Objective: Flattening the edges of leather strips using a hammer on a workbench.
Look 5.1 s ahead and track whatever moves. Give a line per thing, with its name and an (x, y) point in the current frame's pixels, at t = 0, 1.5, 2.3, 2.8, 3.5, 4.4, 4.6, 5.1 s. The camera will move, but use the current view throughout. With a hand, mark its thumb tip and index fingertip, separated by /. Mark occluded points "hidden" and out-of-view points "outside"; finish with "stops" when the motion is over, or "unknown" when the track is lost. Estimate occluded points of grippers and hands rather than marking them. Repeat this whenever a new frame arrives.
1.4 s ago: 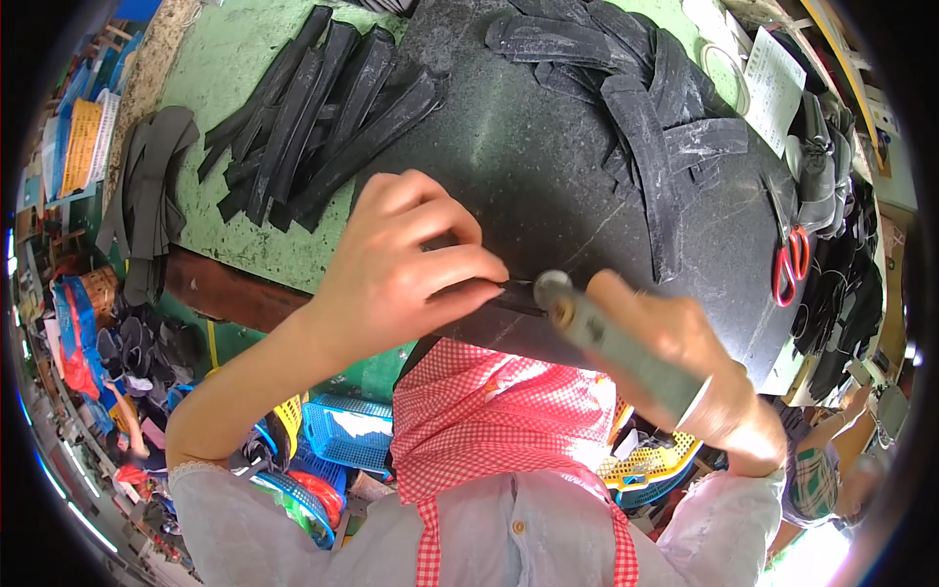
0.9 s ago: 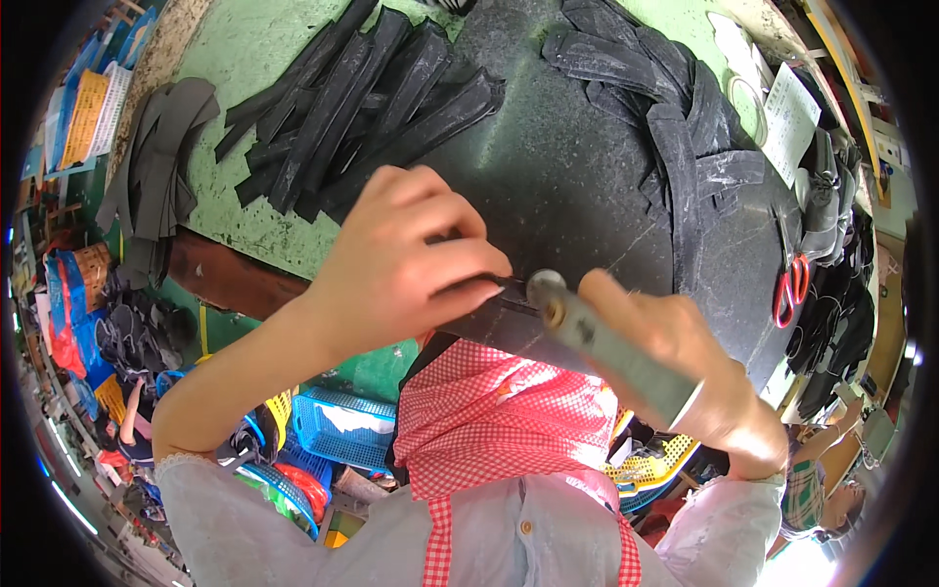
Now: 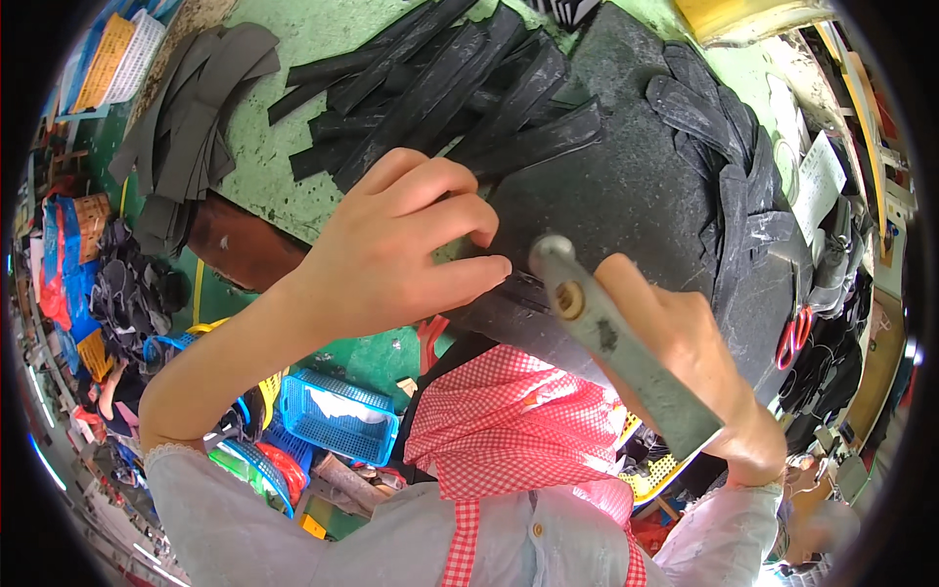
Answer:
metal hammer: (622, 345) (786, 362) (679, 428) (683, 419) (670, 402) (661, 354) (632, 369) (617, 349)
black leather strip: (477, 261) (519, 120) stops
black leather strip: (732, 235) (701, 243) (625, 324) (618, 328) (591, 315) (540, 287) (530, 283) (505, 292)
left hand: (467, 272)/(492, 260) (697, 304)/(714, 298) (607, 349)/(640, 347) (598, 344)/(627, 338) (565, 322)/(600, 318) (517, 293)/(548, 281) (510, 282)/(535, 272) (491, 280)/(513, 266)
right hand: (586, 340)/(594, 306) (757, 356)/(763, 331) (659, 426)/(676, 404) (665, 413)/(680, 386) (655, 385)/(665, 367) (637, 356)/(640, 323) (618, 359)/(626, 325) (590, 341)/(601, 300)

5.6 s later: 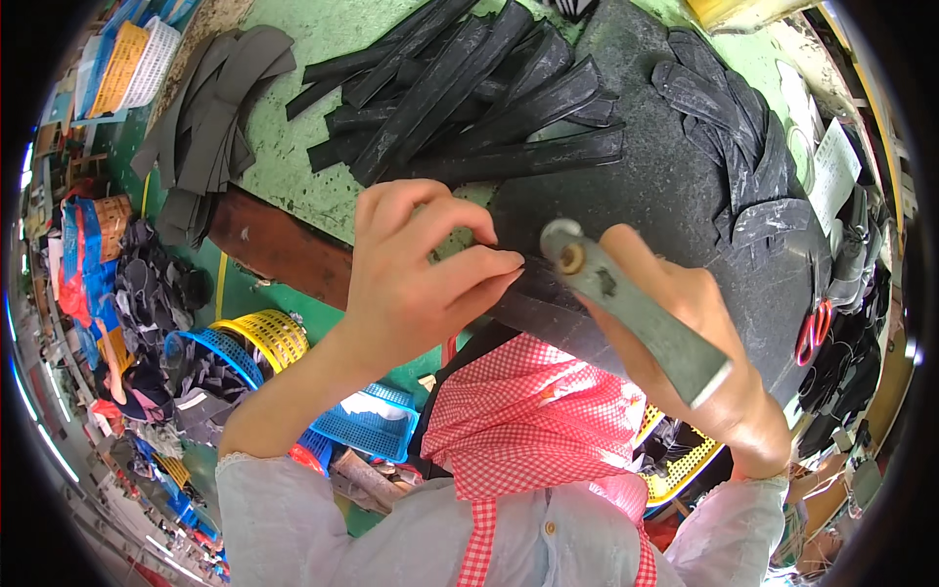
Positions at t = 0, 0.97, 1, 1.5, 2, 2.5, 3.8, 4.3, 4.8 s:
metal hammer: (631, 311) (661, 322) (650, 331) (648, 311) (645, 269) (731, 397) (723, 355) (697, 349) (671, 343)
black leather strip: (521, 276) (577, 290) (578, 290) (577, 299) (585, 322) (591, 286) (589, 285) (563, 274) (530, 257)
left hand: (490, 269)/(505, 256) (537, 262)/(558, 251) (535, 260)/(555, 246) (530, 288)/(551, 269) (582, 358)/(599, 319) (623, 320)/(659, 302) (597, 296)/(626, 289) (559, 280)/(596, 272) (529, 266)/(560, 252)
right hand: (595, 319)/(602, 274) (631, 308)/(643, 279) (629, 314)/(640, 278) (610, 314)/(622, 272) (618, 279)/(618, 259) (695, 391)/(707, 382) (691, 360)/(706, 331) (675, 350)/(685, 326) (646, 334)/(653, 304)

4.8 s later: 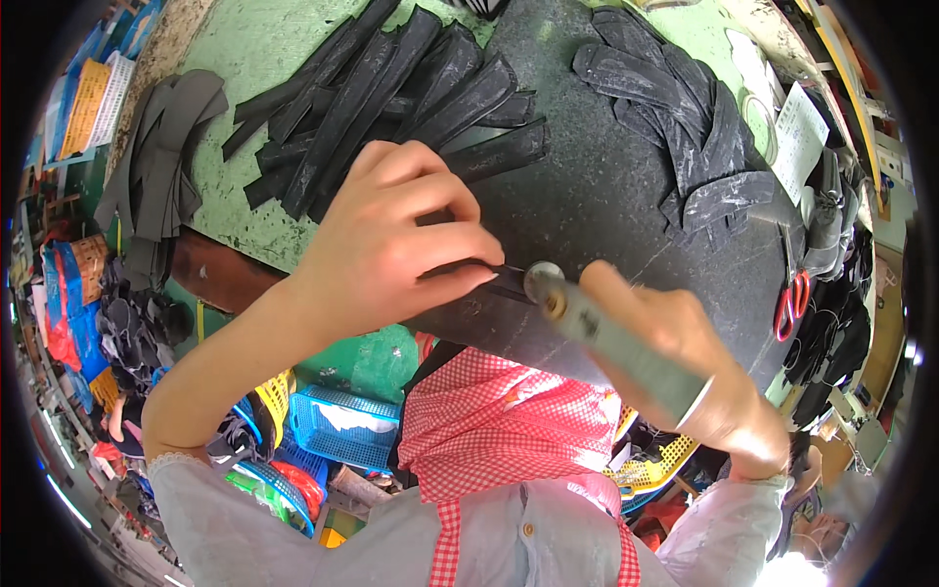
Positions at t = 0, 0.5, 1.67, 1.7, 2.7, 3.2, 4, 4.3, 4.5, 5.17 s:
metal hammer: (616, 343) (555, 346) (763, 306) (763, 310) (667, 425) (668, 419) (689, 404) (680, 400) (688, 384) (641, 368)
black leather strip: (462, 270) (438, 273) (440, 143) stops
black leather strip: (728, 194) (728, 194) (728, 194) (728, 194) (578, 308) (585, 319) (585, 314) (573, 301) (568, 291) (533, 279)
left hand: (462, 279)/(489, 262) (421, 271)/(441, 256) (603, 205)/(650, 176) (665, 218)/(710, 175) (542, 331)/(598, 319) (597, 342)/(634, 331) (577, 322)/(613, 320) (563, 308)/(601, 304) (553, 303)/(592, 293) (515, 279)/(558, 269)
right hand: (589, 336)/(592, 304) (540, 331)/(538, 289) (717, 299)/(723, 273) (723, 307)/(728, 282) (650, 412)/(664, 398) (647, 410)/(660, 393) (660, 393)/(675, 372) (653, 382)/(663, 363) (658, 373)/(670, 349) (633, 349)/(634, 321)

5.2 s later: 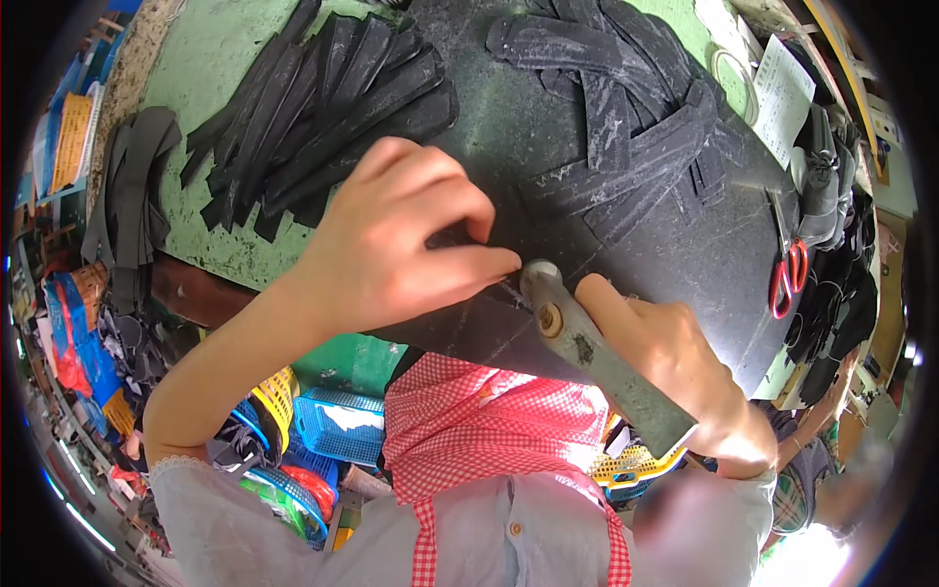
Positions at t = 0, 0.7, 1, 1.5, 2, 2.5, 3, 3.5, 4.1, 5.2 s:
metal hammer: (603, 362) (601, 314) (574, 304) (555, 274) (522, 291) (550, 281) (506, 327) (597, 240) (641, 396) (660, 360)
black leather strip: (477, 271) (441, 266) (429, 268) (425, 266) (428, 276) (443, 286) (436, 307) (500, 308) (502, 284) (508, 300)
left hand: (464, 272)/(502, 259) (426, 263)/(444, 244) (419, 260)/(429, 238) (416, 264)/(416, 257) (412, 279)/(416, 267) (407, 284)/(408, 273) (413, 301)/(414, 293) (524, 336)/(525, 304) (538, 321)/(580, 295) (508, 309)/(541, 301)
right hand: (595, 341)/(591, 311) (549, 316)/(549, 267) (525, 294)/(526, 261) (498, 272)/(515, 247) (493, 294)/(495, 245) (500, 285)/(495, 245) (498, 311)/(482, 274) (546, 273)/(538, 243) (611, 396)/(629, 366) (630, 367)/(642, 333)

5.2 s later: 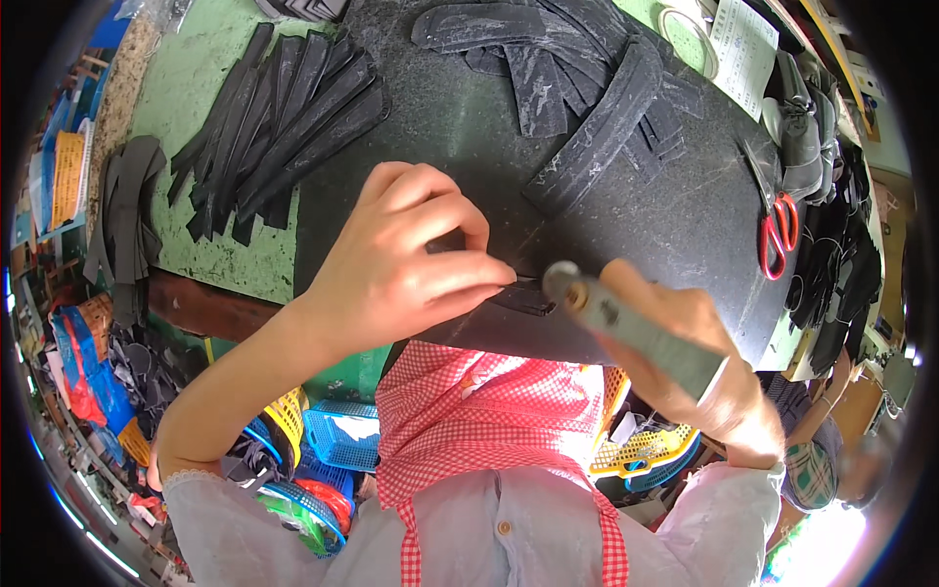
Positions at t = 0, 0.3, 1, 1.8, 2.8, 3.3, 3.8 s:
metal hammer: (635, 329) (618, 326) (548, 318) (461, 294) (703, 170) (701, 178) (665, 246)
black leather strip: (462, 279) (442, 273) (388, 257) (338, 257) (346, 142) stops
left hand: (473, 291)/(501, 279) (447, 284)/(473, 265) (392, 263)/(404, 242) (339, 255)/(341, 232) (544, 55)/(551, 17) (462, 181)/(466, 173) (495, 176)/(504, 150)
right hand: (604, 339)/(611, 301) (586, 333)/(587, 303) (522, 313)/(524, 278) (444, 297)/(421, 251) (660, 170)/(663, 157) (657, 177)/(666, 170) (621, 254)/(632, 241)

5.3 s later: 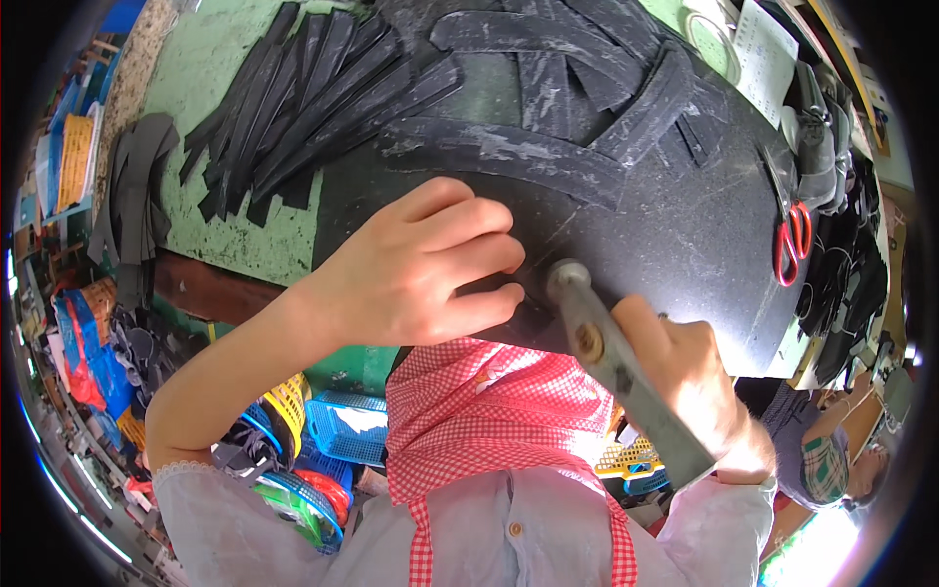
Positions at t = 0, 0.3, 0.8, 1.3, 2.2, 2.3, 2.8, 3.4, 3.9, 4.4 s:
metal hammer: (631, 376) (611, 373) (590, 340) (559, 309) (482, 283) (461, 285) (448, 276) (581, 330) (546, 311) (566, 298)
black leather strip: (469, 285) (456, 270) (431, 261) (399, 247) (365, 263) (359, 254) (365, 268) (453, 272) (444, 266) (432, 266)
left hand: (479, 302)/(507, 292) (462, 293)/(488, 278) (431, 274)/(457, 258) (399, 260)/(413, 243) (355, 253)/(356, 235) (347, 252)/(348, 233) (345, 260)/(341, 246) (444, 256)/(437, 242) (411, 262)/(413, 239) (407, 262)/(413, 240)
right hand: (594, 367)/(605, 344) (575, 354)/(581, 328) (545, 335)/(552, 300) (525, 306)/(516, 272) (453, 287)/(434, 246) (444, 286)/(427, 245) (421, 278)/(405, 233) (520, 322)/(533, 301) (500, 300)/(514, 269) (494, 289)/(508, 268)

